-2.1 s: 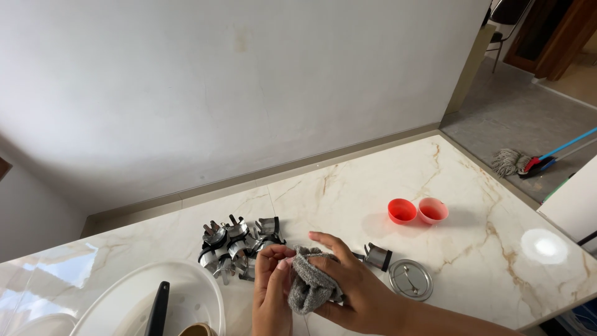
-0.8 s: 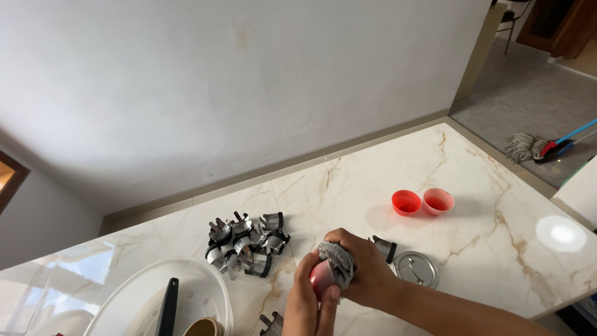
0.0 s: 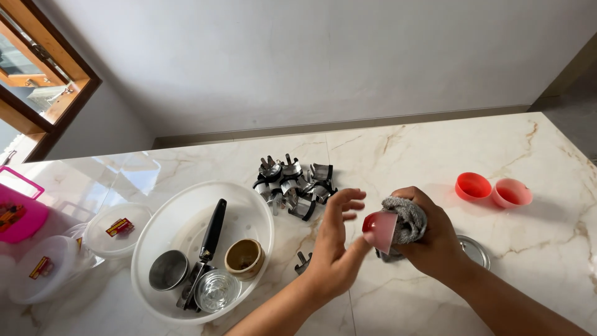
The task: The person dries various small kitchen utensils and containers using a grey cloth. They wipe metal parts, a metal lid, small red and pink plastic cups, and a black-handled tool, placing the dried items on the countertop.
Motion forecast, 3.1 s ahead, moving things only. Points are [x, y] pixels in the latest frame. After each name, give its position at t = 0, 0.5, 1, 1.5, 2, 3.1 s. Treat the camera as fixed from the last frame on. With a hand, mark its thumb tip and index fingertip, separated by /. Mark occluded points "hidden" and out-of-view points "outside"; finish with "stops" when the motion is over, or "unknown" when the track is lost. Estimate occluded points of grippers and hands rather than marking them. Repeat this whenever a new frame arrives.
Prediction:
grey cloth: [407, 220] [422, 224] [420, 217] [407, 237] [420, 224] [410, 223]
translucent pink plastic cup: [380, 231] [395, 235] [399, 237] [379, 234] [375, 222] [377, 229]
left hand: [372, 234]/[361, 194] [403, 256]/[389, 229] [408, 263]/[388, 220] [385, 240]/[384, 228] [382, 236]/[380, 208] [385, 251]/[383, 210]
right hand: [389, 242]/[391, 207] [395, 243]/[408, 205] [399, 245]/[398, 205] [391, 246]/[404, 212] [420, 220]/[412, 189] [401, 244]/[392, 202]

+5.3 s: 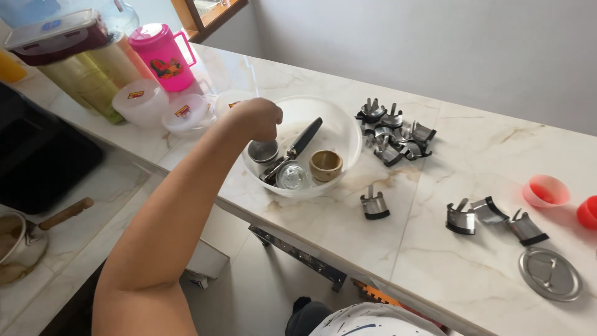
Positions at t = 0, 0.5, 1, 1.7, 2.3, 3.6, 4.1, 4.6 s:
grey cloth: hidden [457, 179] [332, 93] [306, 134] [328, 129] [352, 106] [328, 113] [331, 110]
small metal cup: [263, 150] [294, 124] [301, 85] [280, 89] [287, 90] [305, 100] stops
small metal cup: hidden hidden hidden [283, 93] [287, 99] [306, 111] hidden hidden
left hand: [274, 132]/[282, 122] [286, 118]/[287, 119] [306, 75]/[332, 70] [283, 91]/[297, 102] [288, 117]/[301, 83] [297, 117]/[300, 116] [297, 107]/[294, 107] [299, 113]/[305, 109]

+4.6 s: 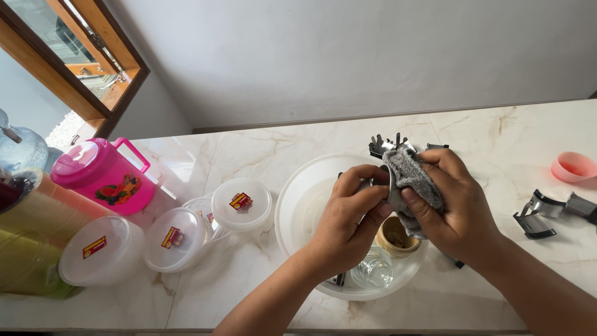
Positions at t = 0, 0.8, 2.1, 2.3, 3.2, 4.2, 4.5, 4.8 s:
grey cloth: [411, 185] [411, 204] [413, 202] [417, 196] [528, 278] outside outside outside
small metal cup: [393, 189] hidden [386, 216] [388, 203] [487, 249] outside stops
small metal cup: hidden hidden [368, 234] [373, 243] [477, 313] outside outside outside
left hand: [388, 210]/[395, 202] [382, 206]/[399, 196] [378, 202]/[401, 189] [386, 212]/[405, 188] [503, 328]/[501, 284] [596, 165]/outside outside outside
right hand: [407, 195]/[409, 175] [402, 223]/[405, 212] [390, 236]/[403, 205] [396, 227]/[401, 181] [524, 304]/[516, 257] outside outside outside

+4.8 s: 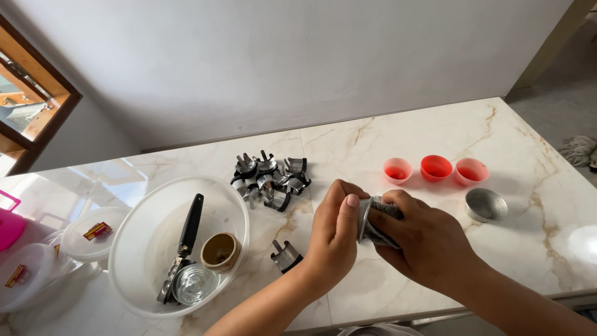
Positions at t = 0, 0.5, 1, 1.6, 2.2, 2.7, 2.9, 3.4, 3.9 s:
grey cloth: [382, 224] [414, 293] [447, 257] [389, 229] [403, 243] [412, 267] [434, 261] [417, 268] [564, 229]
small metal cup: [364, 219] [366, 228] [357, 219] [367, 208] [376, 208] [386, 209] [394, 216] [393, 257] [552, 192]
left hand: [352, 198]/[365, 201] [386, 242]/[381, 196] [381, 226]/[365, 199] [368, 228]/[365, 187] [368, 232]/[374, 207] [381, 235]/[383, 218] [382, 245]/[389, 230] [381, 241]/[381, 221] [361, 216]/[360, 200]
right hand: [380, 243]/[366, 219] [428, 283]/[390, 250] [463, 235]/[417, 225] [376, 255]/[376, 216] [389, 259]/[396, 223] [411, 243]/[404, 232] [445, 252]/[431, 218] [402, 287]/[402, 249] [559, 222]/[574, 211]

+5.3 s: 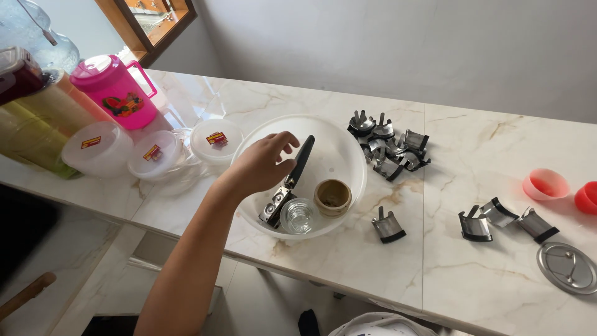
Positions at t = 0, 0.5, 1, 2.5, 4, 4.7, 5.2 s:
grey cloth: hidden hidden [582, 275] outside [491, 234] [497, 242] [497, 254]
black-handled can opener: [290, 181] [283, 162] [410, 162] [532, 239] [511, 145] [525, 159] [525, 162]
left hand: [293, 167]/[297, 150] [290, 161]/[291, 126] [418, 137]/[441, 133] [592, 191]/outside [488, 98]/[519, 97] [491, 101]/[528, 153] [493, 101]/[533, 152]

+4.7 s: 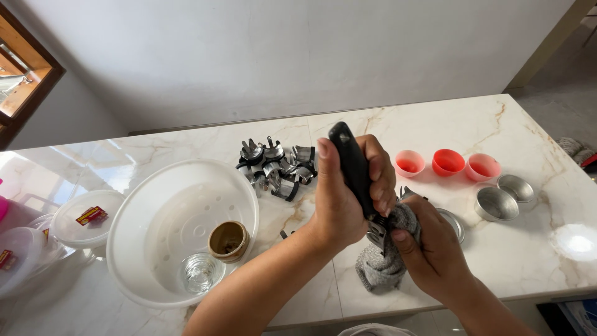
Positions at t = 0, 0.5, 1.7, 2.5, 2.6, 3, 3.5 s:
grey cloth: [387, 250] [393, 258] [391, 277] [395, 280] [403, 271] [412, 267] [515, 270]
black-handled can opener: [364, 189] [373, 183] [361, 194] [347, 185] [346, 184] [358, 181] [363, 153]
left hand: [317, 145]/[368, 178] [330, 135]/[380, 169] [319, 126]/[366, 194] [296, 117]/[343, 176] [297, 117]/[344, 178] [313, 154]/[369, 183] [383, 159]/[383, 149]
right hand: [395, 231]/[391, 216] [400, 237]/[399, 226] [401, 283]/[387, 264] [408, 269]/[394, 251] [418, 259]/[404, 238] [439, 248]/[428, 229] [576, 254]/[573, 238]

